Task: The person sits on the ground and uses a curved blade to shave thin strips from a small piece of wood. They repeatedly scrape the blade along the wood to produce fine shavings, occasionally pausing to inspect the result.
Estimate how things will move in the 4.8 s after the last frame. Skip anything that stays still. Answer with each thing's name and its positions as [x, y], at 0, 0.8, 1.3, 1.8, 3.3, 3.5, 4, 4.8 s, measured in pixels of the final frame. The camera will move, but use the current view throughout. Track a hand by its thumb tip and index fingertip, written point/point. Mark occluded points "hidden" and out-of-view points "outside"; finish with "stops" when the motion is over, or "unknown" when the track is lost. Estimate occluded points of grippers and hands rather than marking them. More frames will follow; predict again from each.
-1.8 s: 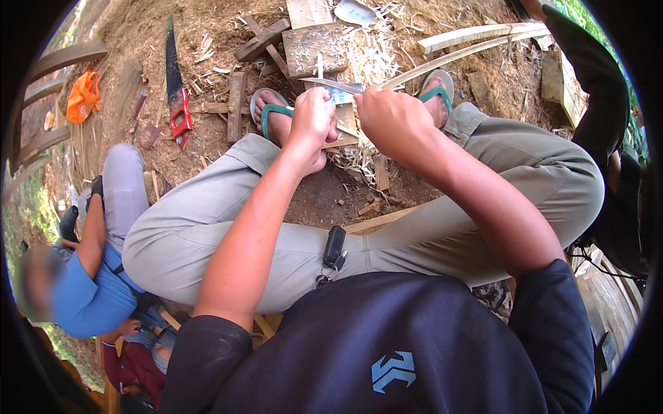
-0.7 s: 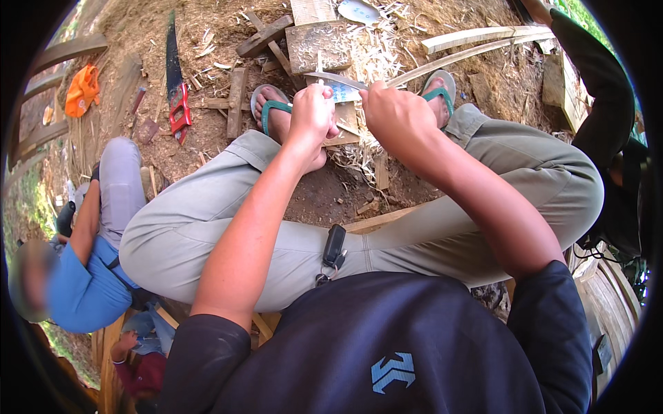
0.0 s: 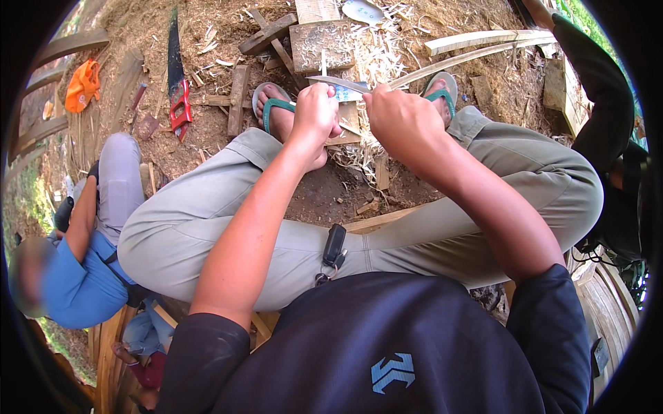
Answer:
curved knife with wooden handle: [348, 84] [346, 85] [351, 68] [346, 86] [348, 71] [347, 85] stops
right hand: [367, 98]/[388, 110] [373, 108]/[383, 110] [363, 84]/[378, 92] [368, 100]/[387, 111] [366, 90]/[384, 95] [369, 107]/[387, 111] [366, 99]/[387, 106] [370, 100]/[388, 104]

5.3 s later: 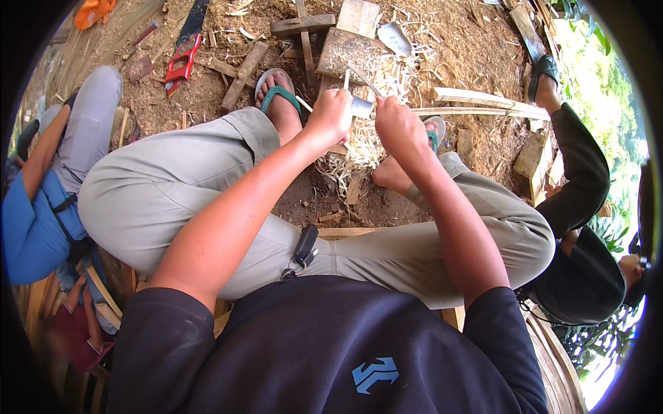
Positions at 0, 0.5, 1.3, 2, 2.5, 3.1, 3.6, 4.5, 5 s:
curved knife with wooden handle: [371, 86] [363, 94] [397, 59] [457, 46] [458, 45] [437, 44] [421, 49] [402, 62] [422, 56]
thin pale wooden stick: [346, 82] [345, 82] [360, 75] [397, 71] [378, 47] [351, 41] [346, 42] [330, 42] [376, 78]
left hand: [347, 94]/[351, 109] [347, 95]/[350, 108] [355, 88]/[360, 104] [375, 91]/[374, 102] [336, 46]/[326, 38] [309, 31]/[291, 18] [321, 32]/[300, 20] [361, 68]/[361, 71] [369, 81]/[364, 98]
right hand: [377, 103]/[389, 116] [375, 115]/[389, 128] [387, 72]/[383, 85] [429, 52]/[433, 50] [429, 51]/[432, 53] [412, 58]/[411, 63] [396, 69]/[403, 73] [373, 80]/[388, 85] [388, 67]/[402, 71]

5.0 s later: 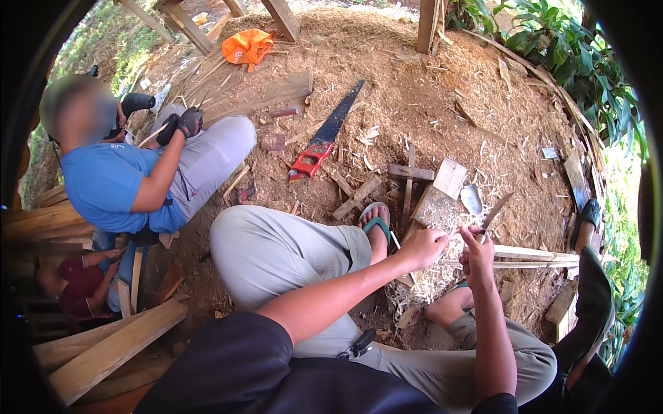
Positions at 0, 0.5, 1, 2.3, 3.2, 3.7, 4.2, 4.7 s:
curved knife with wooden handle: [488, 221] [495, 225] [476, 223] [434, 239] [465, 225] [466, 218] [459, 218] [466, 220]
thin pale wooden stick: [453, 234] [454, 238] [446, 241] [435, 219] [435, 214] [442, 208] [434, 215] [441, 208]
left hand: [448, 236]/[441, 247] [448, 242]/[439, 252] [438, 237]/[431, 248] [421, 234]/[420, 248] [426, 236]/[426, 243] [428, 228]/[422, 239] [427, 234]/[425, 237] [425, 227]/[423, 237]
right hand: [463, 228]/[472, 231] [472, 229]/[482, 231] [458, 235]/[466, 240] [438, 256]/[439, 264] [452, 236]/[449, 242] [456, 226]/[450, 234] [449, 230]/[444, 233] [459, 227]/[453, 236]

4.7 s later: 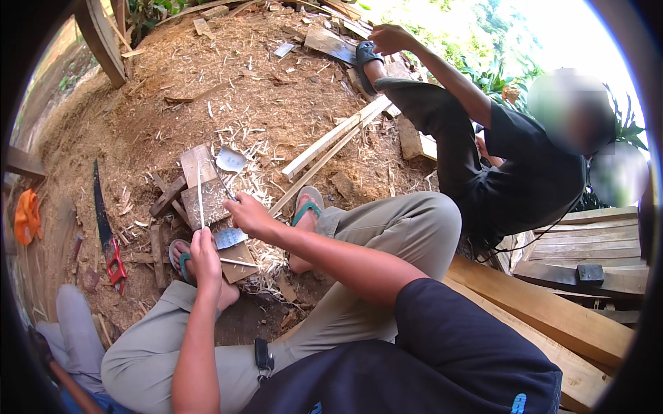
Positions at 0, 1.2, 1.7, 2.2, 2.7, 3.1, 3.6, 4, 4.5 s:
curved knife with wooden handle: [227, 188] [229, 178] [214, 187] [209, 190] [211, 188] [211, 183] [210, 191] [215, 188] [225, 168]
thin pale wooden stick: [201, 202] [219, 205] [185, 207] [170, 214] [175, 213] [176, 212] [197, 211] [208, 213] [217, 210]
left hand: [205, 230]/[213, 237] [224, 227]/[234, 234] [199, 224]/[209, 231] [196, 225]/[202, 234] [196, 225]/[204, 235] [197, 226]/[205, 237] [204, 230]/[218, 238] [212, 232]/[224, 237] [214, 233]/[229, 243]
right hand: [225, 201]/[232, 210] [224, 201]/[226, 200] [215, 223]/[216, 183] [229, 187]/[210, 179] [230, 188]/[212, 172] [229, 191]/[208, 181] [223, 196]/[227, 210] [228, 196]/[237, 208] [217, 189]/[222, 192]

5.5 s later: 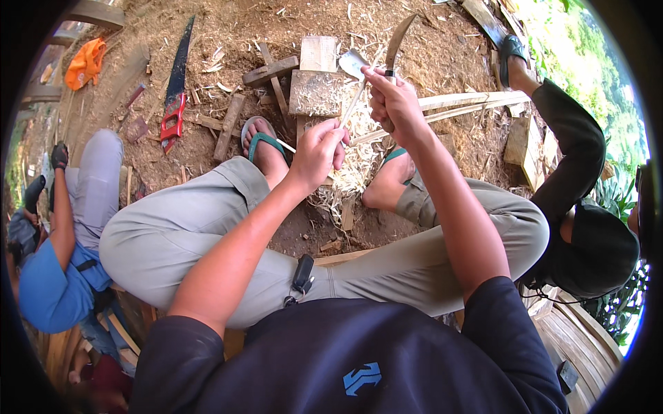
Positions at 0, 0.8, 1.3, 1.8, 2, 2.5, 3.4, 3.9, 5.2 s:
curved knife with wooden handle: [391, 60] [367, 67] [321, 97] [323, 112] [332, 122] [345, 134] [339, 140] [334, 135] [329, 132]
thin pale wooden stick: [353, 102] [344, 103] [309, 94] [303, 97] [315, 106] [314, 117] stops
left hand: [341, 128]/[344, 144] [336, 126]/[340, 142] [305, 110]/[314, 128] [305, 113]/[312, 125] [314, 124]/[322, 134] [318, 133]/[323, 139] stops
right hand: [370, 72]/[372, 80] [349, 86]/[348, 92] [347, 110]/[348, 113] [353, 118]/[361, 129] [365, 129]/[368, 134] [368, 143]/[383, 149] [357, 154]/[372, 166] [364, 163]/[367, 161] [354, 165]/[358, 158]

